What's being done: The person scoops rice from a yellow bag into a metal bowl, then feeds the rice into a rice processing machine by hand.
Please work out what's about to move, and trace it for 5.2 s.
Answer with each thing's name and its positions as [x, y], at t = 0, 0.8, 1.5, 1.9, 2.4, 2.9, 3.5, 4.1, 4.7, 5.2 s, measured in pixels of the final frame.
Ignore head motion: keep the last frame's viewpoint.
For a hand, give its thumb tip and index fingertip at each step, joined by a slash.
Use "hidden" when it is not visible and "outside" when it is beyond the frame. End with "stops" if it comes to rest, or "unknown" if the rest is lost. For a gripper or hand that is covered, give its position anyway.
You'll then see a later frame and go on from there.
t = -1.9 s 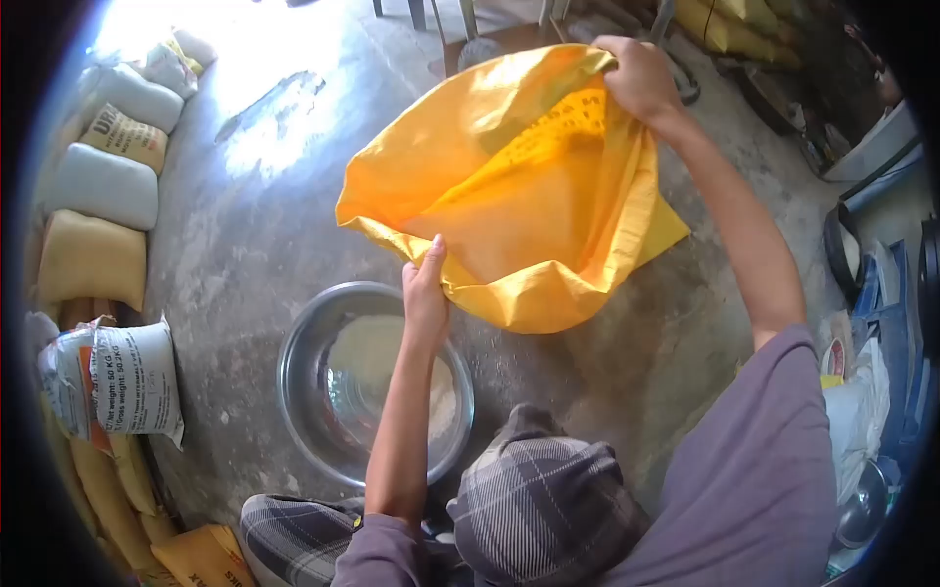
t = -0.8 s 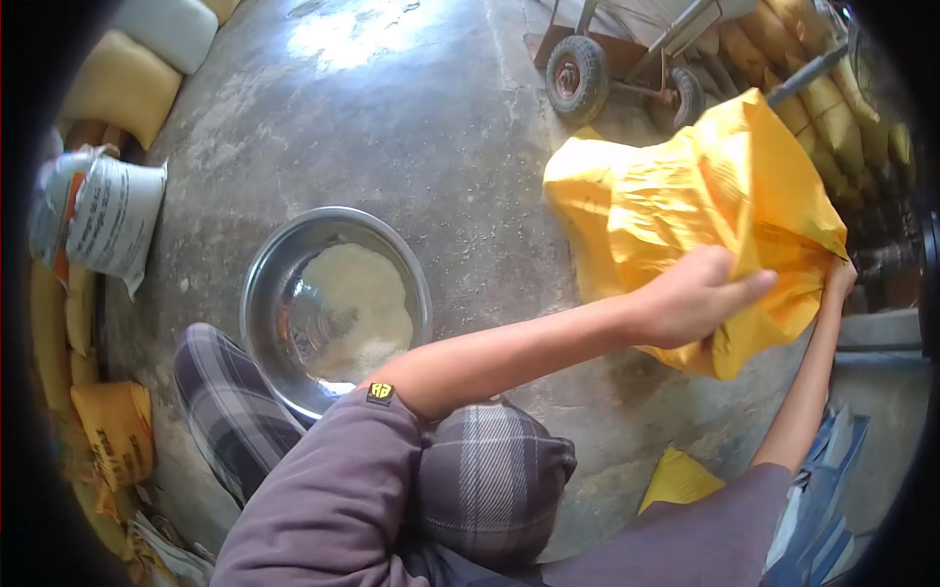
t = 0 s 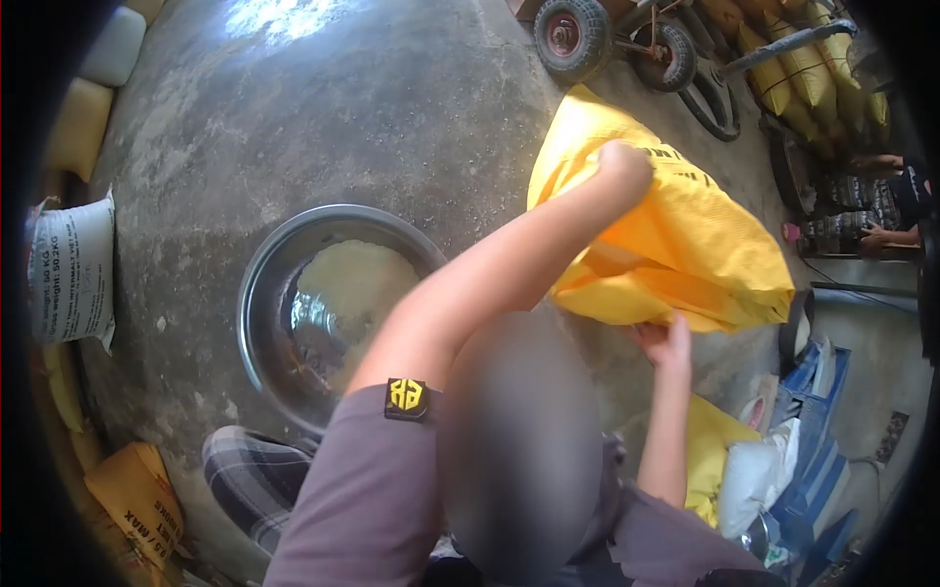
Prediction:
yellow woven sack: [661, 235] [617, 241] [670, 232] [641, 242] [672, 223] [644, 239] [714, 224] [725, 235] stops
left hand: [633, 193]/[623, 182] [718, 185]/[700, 192] unknown
right hand: [674, 292]/[648, 291] [774, 319]/[752, 327] [894, 252]/[880, 262] [859, 264]/[841, 284] [887, 277]/[879, 305] [867, 155]/[864, 130] unknown

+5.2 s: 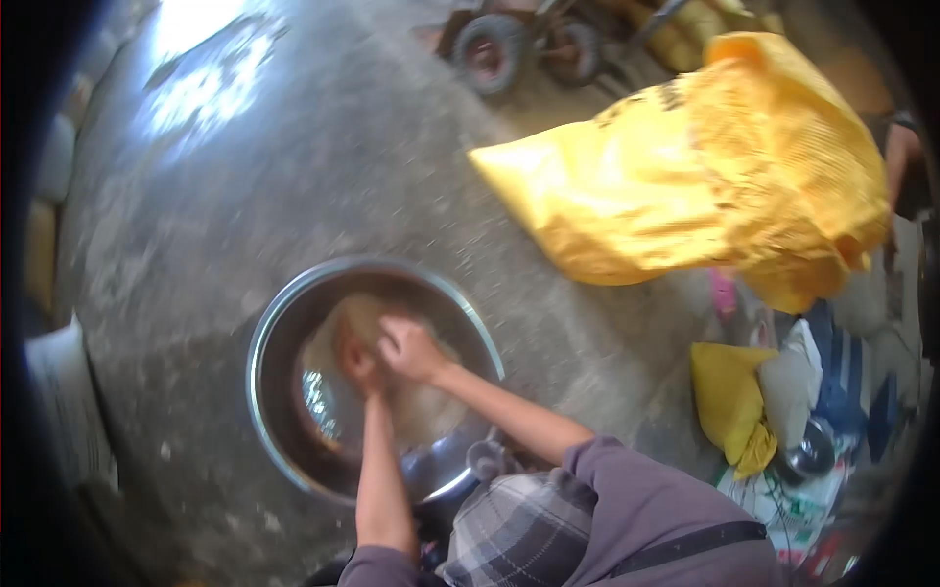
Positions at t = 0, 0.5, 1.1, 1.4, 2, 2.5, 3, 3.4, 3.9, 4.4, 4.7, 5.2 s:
yellow woven sack: [705, 183] [705, 183] [570, 241] [571, 254] [589, 230] [571, 245] [576, 243] [603, 265] [702, 231] [638, 230] [655, 237] [628, 168]
left hand: [357, 339]/[346, 320] [358, 279]/[323, 263] [569, 284]/[531, 193] [571, 315]/[567, 302] [539, 254]/[534, 212] [533, 274]/[519, 274] [440, 245]/[440, 199] [511, 248]/[484, 188] [618, 103]/[627, 117] [566, 116]/[534, 108] [675, 279]/[686, 236] [586, 112]/[586, 101]
right hand: [383, 341]/[380, 320] [908, 194]/[894, 158] [518, 368]/[527, 353] [559, 330]/[601, 326] [686, 281]/[679, 232] [635, 303]/[647, 299] [699, 302]/[689, 285] [721, 317]/[703, 300] [807, 262]/[796, 240] [723, 285]/[722, 278] [682, 222]/[695, 174] [704, 158]/[695, 149]

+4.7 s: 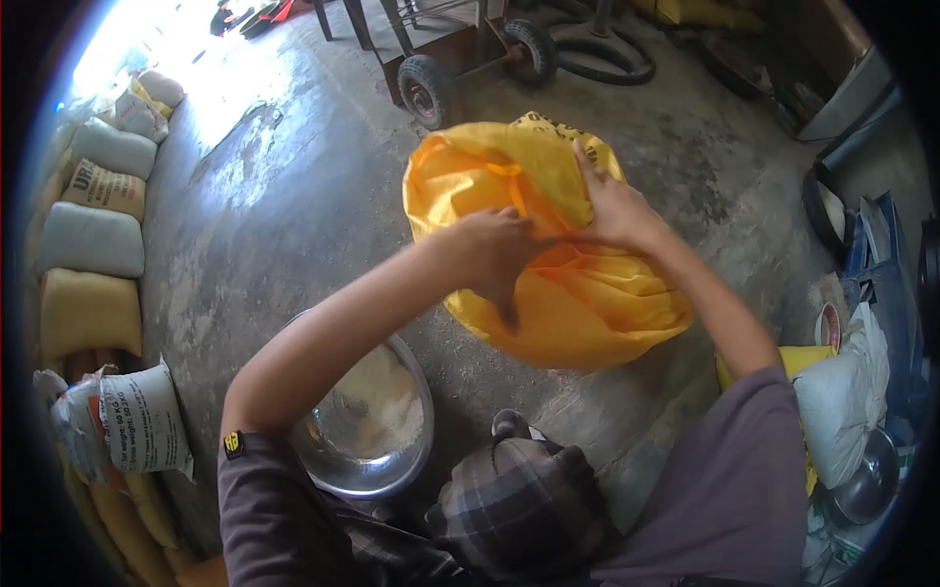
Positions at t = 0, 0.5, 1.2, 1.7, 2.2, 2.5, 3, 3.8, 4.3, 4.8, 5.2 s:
yellow woven sack: [543, 249] [493, 180] [501, 215] [538, 202] [523, 198] [511, 215] [521, 204] [506, 192] [500, 200] stops
large metal bowl: [350, 404] [350, 404] [350, 404] [350, 404] [350, 404] [350, 404] [350, 404] [350, 404] [350, 404] [369, 386] [408, 355]
left hand: [514, 308]/[549, 245] [371, 168]/[367, 159] [444, 183]/[375, 138] [477, 119]/[489, 133] [423, 122]/[415, 105] [459, 277]/[493, 236] [449, 229]/[455, 175] [525, 176]/[509, 179] [471, 197]/[456, 172] [288, 408]/[281, 406] [311, 378]/[305, 373]
right hand: [577, 221]/[581, 154] [624, 122]/[616, 114] [541, 190]/[535, 126] [567, 93]/[550, 102] [581, 119]/[582, 92] [600, 281]/[552, 232] [607, 248]/[605, 184] [488, 151]/[497, 118] [521, 189]/[527, 164] [432, 357]/[449, 357] [473, 318]/[483, 308]

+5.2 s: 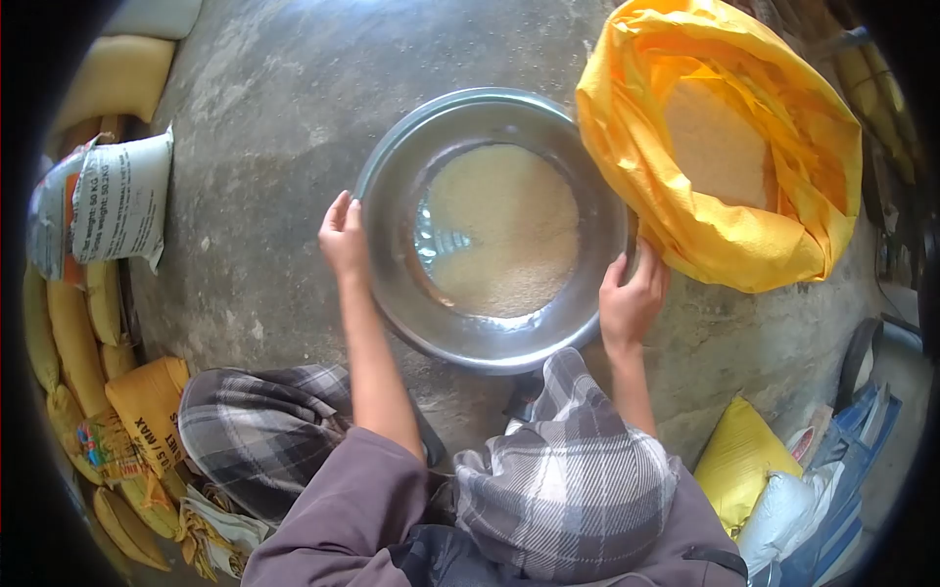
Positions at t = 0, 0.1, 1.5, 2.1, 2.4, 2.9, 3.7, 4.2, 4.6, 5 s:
white rice: [502, 230] [502, 230] [717, 119] [500, 235] [504, 175] [509, 220] [508, 270] [516, 262] [499, 251] [543, 212]
left hand: [352, 203]/[345, 192] [379, 201]/[366, 182] [662, 40]/[706, 67] [432, 167]/[439, 160] [479, 149]/[498, 148] [470, 194]/[496, 192] [517, 141]/[538, 136] [476, 252]/[497, 244] [465, 234]/[486, 226] [488, 175]/[520, 174]
right hand: [629, 247]/[643, 242] [579, 230]/[579, 219] [745, 100]/[715, 72] [521, 184]/[521, 181] [536, 153]/[522, 146] [548, 194]/[518, 185] [709, 173]/[689, 149] [557, 238]/[531, 233] [528, 225]/[509, 223] [591, 176]/[561, 163]

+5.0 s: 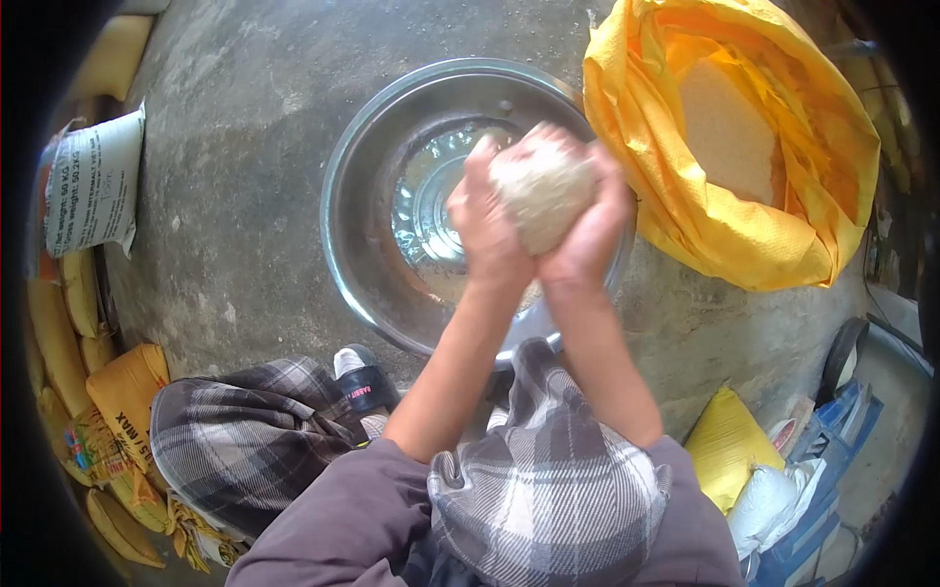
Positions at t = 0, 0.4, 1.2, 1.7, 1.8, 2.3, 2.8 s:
white rice: [540, 191] [492, 201] [497, 259] [507, 283] [506, 283] [509, 240] [646, 174]
left hand: [481, 146]/[518, 146] [750, 68]/[734, 63] [460, 205]/[476, 214] [463, 261]/[490, 259] [472, 261]/[493, 256] [470, 206]/[487, 205] [583, 84]/[639, 98]
right hand: [602, 154]/[568, 137] [798, 101]/[785, 99] [487, 199]/[488, 212] [544, 260]/[520, 266] [538, 265]/[519, 263] [549, 215]/[528, 204] [709, 154]/[675, 119]

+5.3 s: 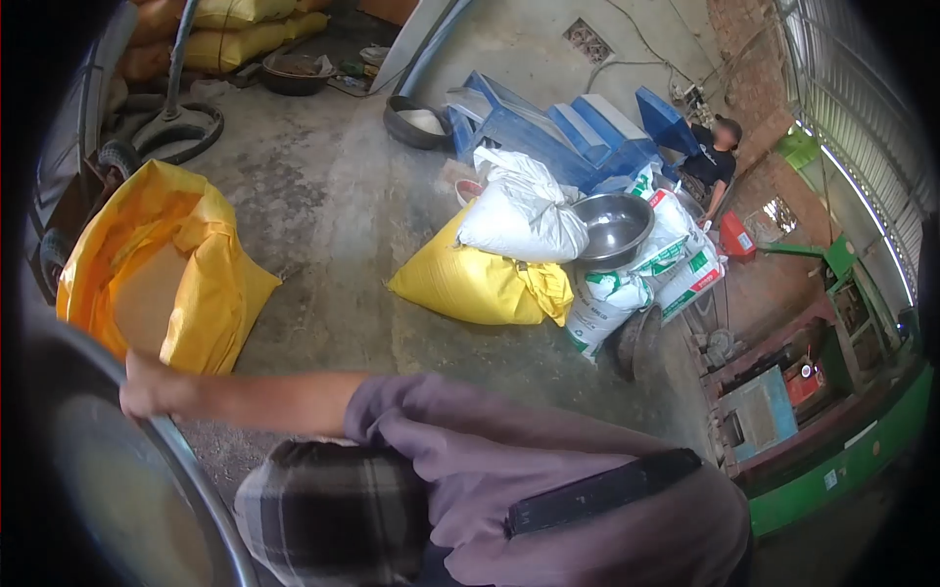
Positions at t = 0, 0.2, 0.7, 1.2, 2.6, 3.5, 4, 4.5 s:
yellow woven sack: [162, 271] [162, 271] [162, 271] [135, 362] [119, 375] stops
large metal bowl: [103, 477] [93, 409] [130, 127] [111, 197] hidden [646, 392] [635, 249] [496, 22]
right hand: [133, 401]/[131, 375] [119, 316]/[125, 291] [239, 75]/[247, 75] [203, 143]/[216, 139] unknown

